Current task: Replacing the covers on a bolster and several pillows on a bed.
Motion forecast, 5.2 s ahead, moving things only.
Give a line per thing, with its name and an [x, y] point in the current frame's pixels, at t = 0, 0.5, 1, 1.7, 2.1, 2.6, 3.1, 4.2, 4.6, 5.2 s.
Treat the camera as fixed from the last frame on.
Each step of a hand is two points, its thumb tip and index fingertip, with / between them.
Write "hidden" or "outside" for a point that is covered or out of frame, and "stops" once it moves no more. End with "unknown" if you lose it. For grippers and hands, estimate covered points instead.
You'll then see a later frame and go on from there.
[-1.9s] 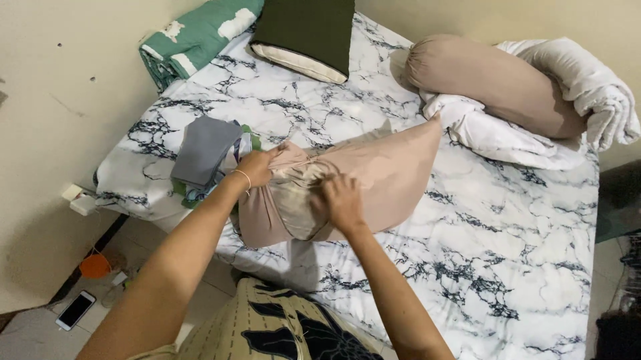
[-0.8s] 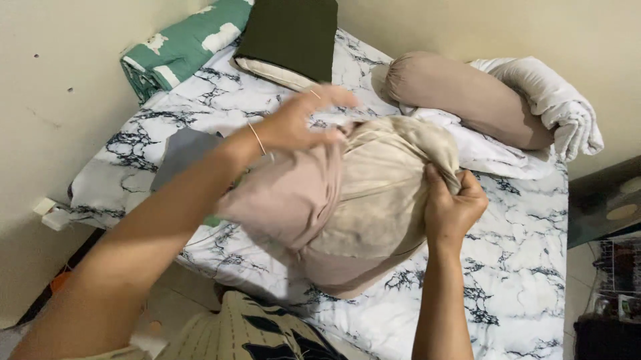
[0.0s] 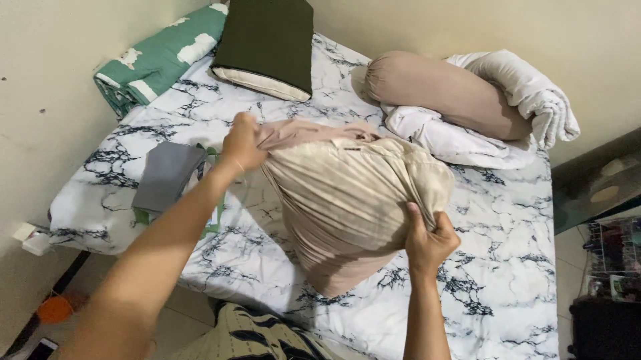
dusty pink pillowcase: [325, 255] [343, 248] [335, 244] [337, 187] [364, 289] [372, 253] [379, 257] [380, 228] [392, 204] [481, 178]
stained cream pillow: [361, 195] [389, 190] [416, 184] [390, 227] [325, 240] [298, 247] [299, 234] [268, 220] [289, 216] [359, 201]
left hand: [259, 143]/[261, 128] [309, 188]/[322, 180] [331, 176]/[329, 176] [355, 169]/[361, 145] [367, 190]/[375, 177] [348, 207]/[362, 191] [260, 151]/[258, 153] [337, 248]/[342, 239] [343, 215]/[344, 215] [307, 168]/[311, 169]
right hand: [413, 203]/[424, 228] [465, 181]/[479, 201] [306, 210]/[333, 210] [284, 339]/[339, 316] [447, 205]/[457, 198] [353, 212]/[355, 199] [414, 218]/[417, 215] [367, 252]/[376, 246] [400, 217]/[406, 218] [513, 193]/[511, 201]

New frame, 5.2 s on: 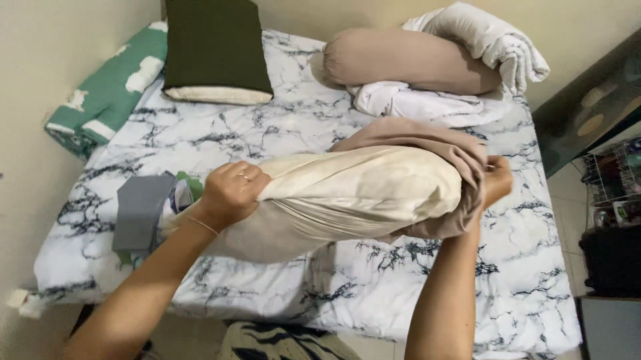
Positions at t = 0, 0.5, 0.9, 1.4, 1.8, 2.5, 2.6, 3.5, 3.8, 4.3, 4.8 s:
dusty pink pillowcase: [441, 145] [485, 258] [396, 237] [343, 206] [402, 292] outside outside outside outside stops
stained cream pillow: [320, 200] [262, 226] [270, 242] [319, 235] [319, 235] [319, 235] [319, 235] [319, 235] [319, 235] [319, 235] [284, 254]
left hand: [256, 182]/[261, 181] [246, 183]/[249, 177] [233, 207]/[237, 203] [352, 182]/[371, 192] [404, 264]/[410, 268] outside outside [497, 351]/[481, 333] [455, 285]/[436, 267] [228, 263]/[199, 258] [252, 243]/[231, 249]
right hand: [476, 153]/[476, 161] [533, 189]/[524, 182] [409, 214]/[419, 206] [386, 274]/[380, 242] [440, 281]/[435, 274] outside outside outside [465, 351]/[468, 332] [335, 284]/[348, 263] [314, 258]/[318, 255]

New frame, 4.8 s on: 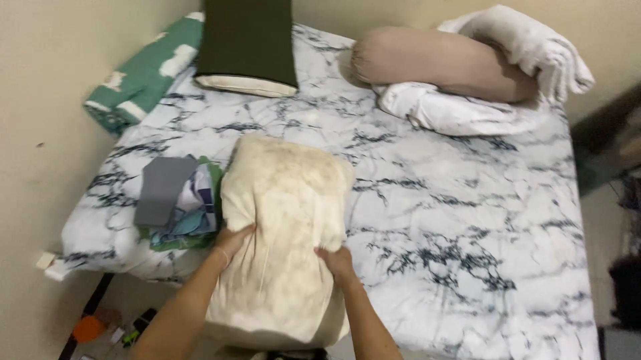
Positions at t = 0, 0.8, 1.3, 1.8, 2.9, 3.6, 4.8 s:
stained cream pillow: [285, 240] outside outside outside outside outside hidden
left hand: [256, 226]/[237, 231] [452, 331]/[454, 353] outside outside outside outside [247, 177]/[216, 169]
right hand: [316, 249]/[321, 247] outside outside outside outside outside [322, 199]/[340, 174]

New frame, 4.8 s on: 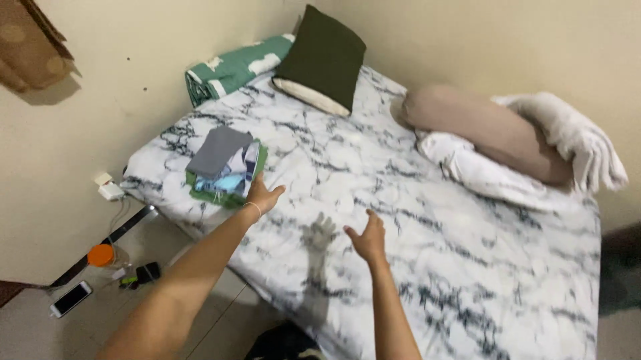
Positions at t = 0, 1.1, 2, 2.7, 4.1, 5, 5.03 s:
dark green pillowcase: [322, 60] [322, 60] [328, 51] [330, 41] [350, 175] [347, 162] [342, 163]
white quilted pillow: [311, 97] [311, 97] [315, 88] [310, 89] [360, 113] [348, 92] [349, 87]
left hand: [285, 186]/[260, 170] [288, 98]/[276, 101] [295, 67]/[294, 78] [326, 56]/[333, 55] [390, 1]/[392, 12] [359, 129]/[352, 121] [363, 120]/[354, 114]
right hand: [346, 228]/[369, 210] [305, 126]/[320, 112] [303, 130]/[319, 125] [331, 66]/[345, 49] [370, 107]/[387, 107] [351, 145]/[362, 138] [346, 145]/[360, 137]

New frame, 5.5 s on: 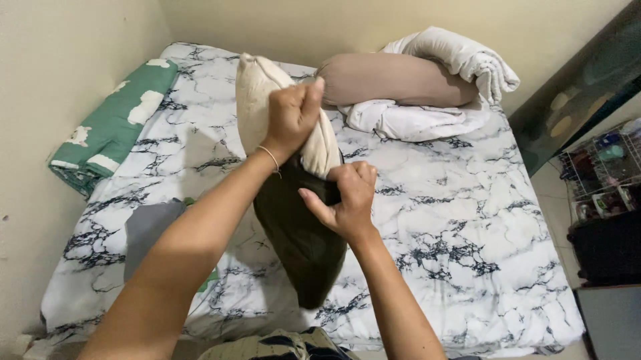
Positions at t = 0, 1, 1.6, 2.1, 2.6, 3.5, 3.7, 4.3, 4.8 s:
dark green pillowcase: [306, 235] [312, 222] [322, 223] [305, 252] [288, 245] [403, 200] [415, 223] [454, 354] outside
white quilted pillow: [280, 120] [303, 167] [360, 169] [330, 127] [258, 111] [281, 163] [282, 214] [364, 249] [503, 297]
left hand: [320, 86]/[306, 112] [330, 140]/[324, 114] [310, 170]/[298, 150] [342, 121]/[333, 123] [216, 45]/[229, 41] [312, 168]/[297, 164] [334, 222]/[330, 216] [445, 265]/[427, 255] [574, 285]/[552, 276]
right hand: [303, 190]/[330, 182] [342, 163]/[362, 154] [408, 187]/[424, 191] [302, 214]/[333, 191] [281, 270]/[294, 265] [402, 205]/[405, 202] [432, 212]/[425, 206] outside outside

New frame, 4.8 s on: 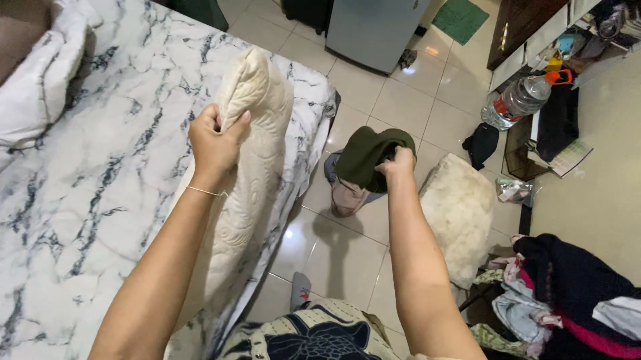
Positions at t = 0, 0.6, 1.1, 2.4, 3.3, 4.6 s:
dark green pillowcase: [373, 157] [526, 92] [526, 92] [526, 92] [526, 92] hidden
white quilted pillow: [235, 185] [352, 210] [411, 135] [528, 167] [484, 172] hidden
left hand: [248, 115]/[231, 129] [428, 187]/[418, 179] [430, 149]/[422, 134] [517, 151]/[501, 159] [454, 137]/[440, 142] [140, 182]/[148, 190]
right hand: [399, 142]/[393, 137] [449, 135]/[415, 149] [480, 126]/[480, 122] [516, 231]/[521, 225] [485, 180]/[481, 183] [228, 105]/[227, 108]

